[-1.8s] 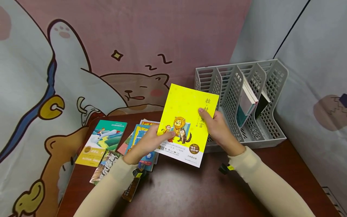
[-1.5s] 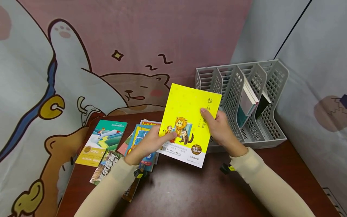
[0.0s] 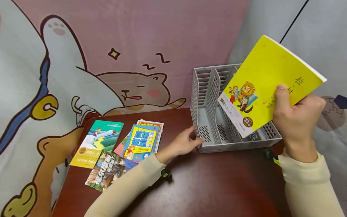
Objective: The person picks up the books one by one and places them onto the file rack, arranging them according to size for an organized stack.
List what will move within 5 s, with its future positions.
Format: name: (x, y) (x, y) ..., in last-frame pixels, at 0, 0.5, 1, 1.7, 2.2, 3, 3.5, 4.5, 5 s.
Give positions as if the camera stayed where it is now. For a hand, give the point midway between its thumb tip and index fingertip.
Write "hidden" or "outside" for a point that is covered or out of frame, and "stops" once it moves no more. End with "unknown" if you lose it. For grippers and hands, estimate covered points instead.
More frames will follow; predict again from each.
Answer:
yellow book with lion cover: (267, 86) (249, 83) (230, 92) (224, 100) (222, 104) (228, 101) stops
left hand: (201, 133) (202, 134) (202, 134) (203, 134) (203, 134) (203, 134) (202, 133) (174, 123) (136, 134)
right hand: (281, 83) (261, 86) (236, 95) (223, 104) (219, 111) (226, 114) (234, 122) (191, 131) (167, 150)

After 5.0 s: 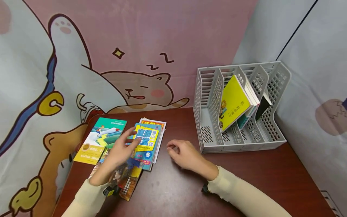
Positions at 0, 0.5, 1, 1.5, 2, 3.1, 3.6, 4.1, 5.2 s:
illustrated Sherlock Holmes book: (120, 175) (120, 175) (120, 175) (121, 176) (120, 177) (133, 167) (141, 154) (149, 145) (163, 121)
left hand: (139, 133) (114, 147) (100, 156) (102, 161) (100, 164) (108, 157) (119, 139) (138, 123) (157, 118)
right hand: (169, 149) (153, 164) (146, 175) (146, 173) (141, 182) (145, 168) (154, 153) (163, 141) (174, 123)

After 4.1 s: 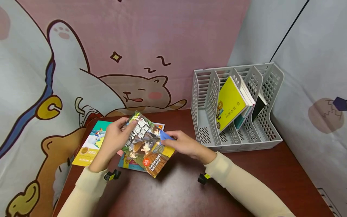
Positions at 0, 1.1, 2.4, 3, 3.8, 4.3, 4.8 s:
illustrated Sherlock Holmes book: (146, 144) (160, 122) (170, 136) (193, 124) (282, 98) hidden hidden
left hand: (136, 125) (155, 120) (164, 129) (172, 128) (206, 134) stops
right hand: (161, 142) (172, 125) (183, 111) (211, 108) (315, 88) unknown

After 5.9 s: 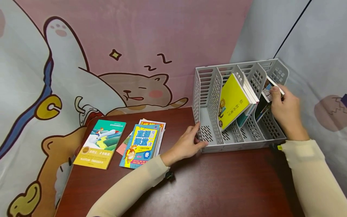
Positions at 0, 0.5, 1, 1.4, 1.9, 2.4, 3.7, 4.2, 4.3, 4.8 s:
illustrated Sherlock Holmes book: (269, 96) (266, 102) (266, 100) (267, 99) (271, 99) stops
left hand: (206, 132) (206, 132) (206, 132) (205, 131) (194, 129) (167, 128) (127, 144) (126, 153) (126, 153) (129, 150)
right hand: (277, 88) (270, 92) (278, 94) (277, 105) (234, 122) (185, 134) (153, 126) (146, 130) (146, 131) (149, 130)

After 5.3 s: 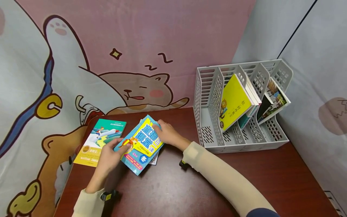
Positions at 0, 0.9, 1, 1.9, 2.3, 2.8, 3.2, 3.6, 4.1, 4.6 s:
blue book with yellow title panel: (140, 145) (162, 139) (163, 140) (165, 125) (168, 124) (168, 126) (174, 136) (177, 137) (188, 135) (223, 111)
left hand: (129, 142) (153, 137) (157, 136) (160, 121) (163, 123) (163, 125) (169, 130) (173, 132) (180, 133) (187, 138)
right hand: (155, 127) (170, 115) (170, 114) (175, 122) (175, 126) (176, 126) (185, 110) (187, 113) (196, 110) (235, 92)

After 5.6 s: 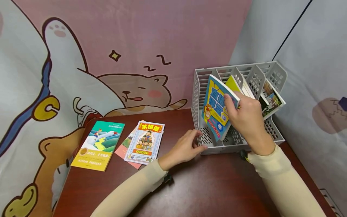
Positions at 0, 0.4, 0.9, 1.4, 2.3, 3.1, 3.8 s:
blue book with yellow title panel: (218, 108) (208, 105) (204, 107) (202, 110) stops
left hand: (207, 141) (205, 138) (205, 138) (205, 138) (205, 138) (204, 138) (176, 135)
right hand: (230, 98) (216, 97) (207, 97) (200, 101) (200, 119) (206, 128) (179, 131)

